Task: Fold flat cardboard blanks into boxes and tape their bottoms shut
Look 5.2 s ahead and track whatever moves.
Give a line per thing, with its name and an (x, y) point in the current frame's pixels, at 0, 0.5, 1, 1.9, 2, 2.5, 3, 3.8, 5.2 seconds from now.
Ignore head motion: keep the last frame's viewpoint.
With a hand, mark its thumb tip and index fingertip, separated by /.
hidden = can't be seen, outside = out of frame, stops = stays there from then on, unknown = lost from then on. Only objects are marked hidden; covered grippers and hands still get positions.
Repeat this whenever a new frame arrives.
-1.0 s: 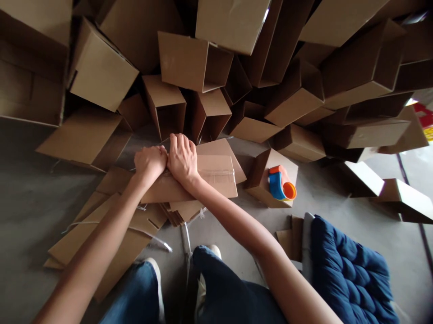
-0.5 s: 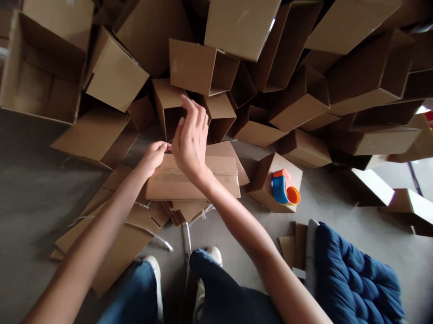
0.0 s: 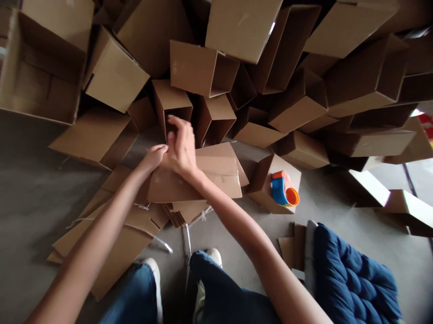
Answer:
left hand: (168, 146)/(173, 151) (167, 147)/(173, 153) (174, 152)/(168, 151) (181, 171)/(165, 151) (179, 172)/(167, 152) (175, 172)/(168, 152) (168, 173)/(167, 153) (164, 170)/(166, 157) (182, 168)/(158, 148)
right hand: (175, 134)/(168, 118) (210, 168)/(239, 152) (206, 168)/(229, 155) (212, 174)/(228, 157) (216, 173)/(227, 155) (224, 171)/(226, 155) (231, 171)/(227, 155) stops

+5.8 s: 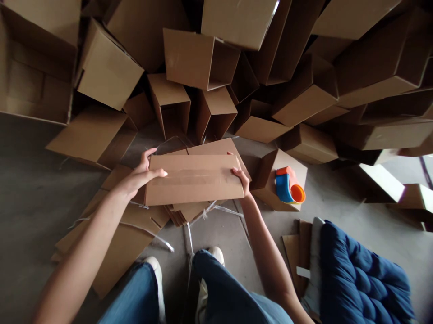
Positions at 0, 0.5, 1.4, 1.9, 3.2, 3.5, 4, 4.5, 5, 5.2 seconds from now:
left hand: (168, 170)/(158, 149) (156, 173)/(162, 153) (158, 171)/(161, 159) (158, 171)/(163, 158) (174, 174)/(159, 159) (172, 175)/(158, 161) stops
right hand: (233, 168)/(230, 150) (233, 168)/(229, 151) (233, 168)/(228, 150) (233, 168)/(226, 151) (218, 172)/(228, 152) (218, 171)/(227, 152) (193, 171)/(230, 135) (226, 178)/(239, 157) (244, 159)/(255, 146) (234, 168)/(244, 154)

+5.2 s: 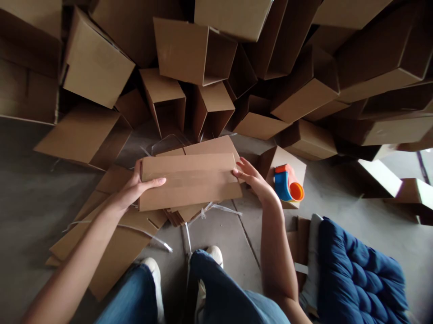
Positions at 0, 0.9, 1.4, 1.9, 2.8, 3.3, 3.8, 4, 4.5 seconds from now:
left hand: (166, 177)/(152, 163) (165, 178)/(151, 165) (166, 177)/(152, 164) (150, 176)/(153, 163) (148, 177)/(154, 166) (146, 180)/(153, 163) (145, 180)/(153, 161) (143, 176)/(152, 161) (147, 178)/(153, 162)
right hand: (231, 168)/(241, 152) (231, 172)/(249, 144) (218, 172)/(245, 141) (219, 172)/(225, 153) (219, 172)/(222, 155) (219, 171)/(221, 155) (219, 172)/(221, 155) (219, 172)/(221, 155) (223, 164)/(222, 155)

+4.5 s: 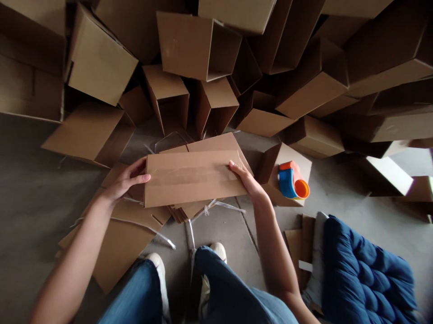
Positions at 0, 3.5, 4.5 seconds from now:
left hand: (151, 174)/(157, 159) (164, 172)/(155, 161) (172, 190)/(171, 182)
right hand: (228, 160)/(226, 151) (237, 173)/(240, 164) unknown

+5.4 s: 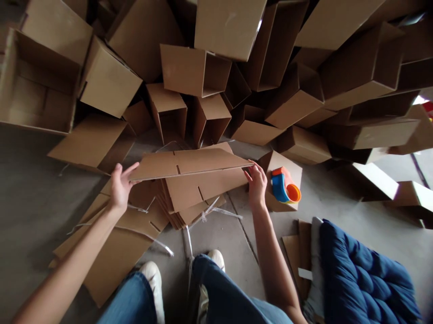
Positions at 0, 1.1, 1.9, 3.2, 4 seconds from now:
slotted cardboard box blank: (191, 164) (184, 172) stops
left hand: (120, 162)/(140, 164) (128, 161)/(125, 162) (140, 169)/(127, 156) (142, 174)/(124, 154) (135, 174)/(112, 148)
right hand: (255, 166)/(249, 161) (248, 165)/(244, 160) (241, 166)/(241, 160) stops

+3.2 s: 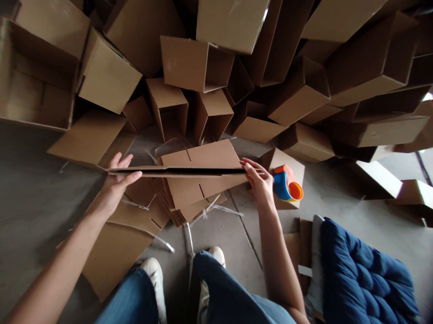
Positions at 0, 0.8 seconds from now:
left hand: (142, 171)/(123, 151) (135, 172)/(111, 145)

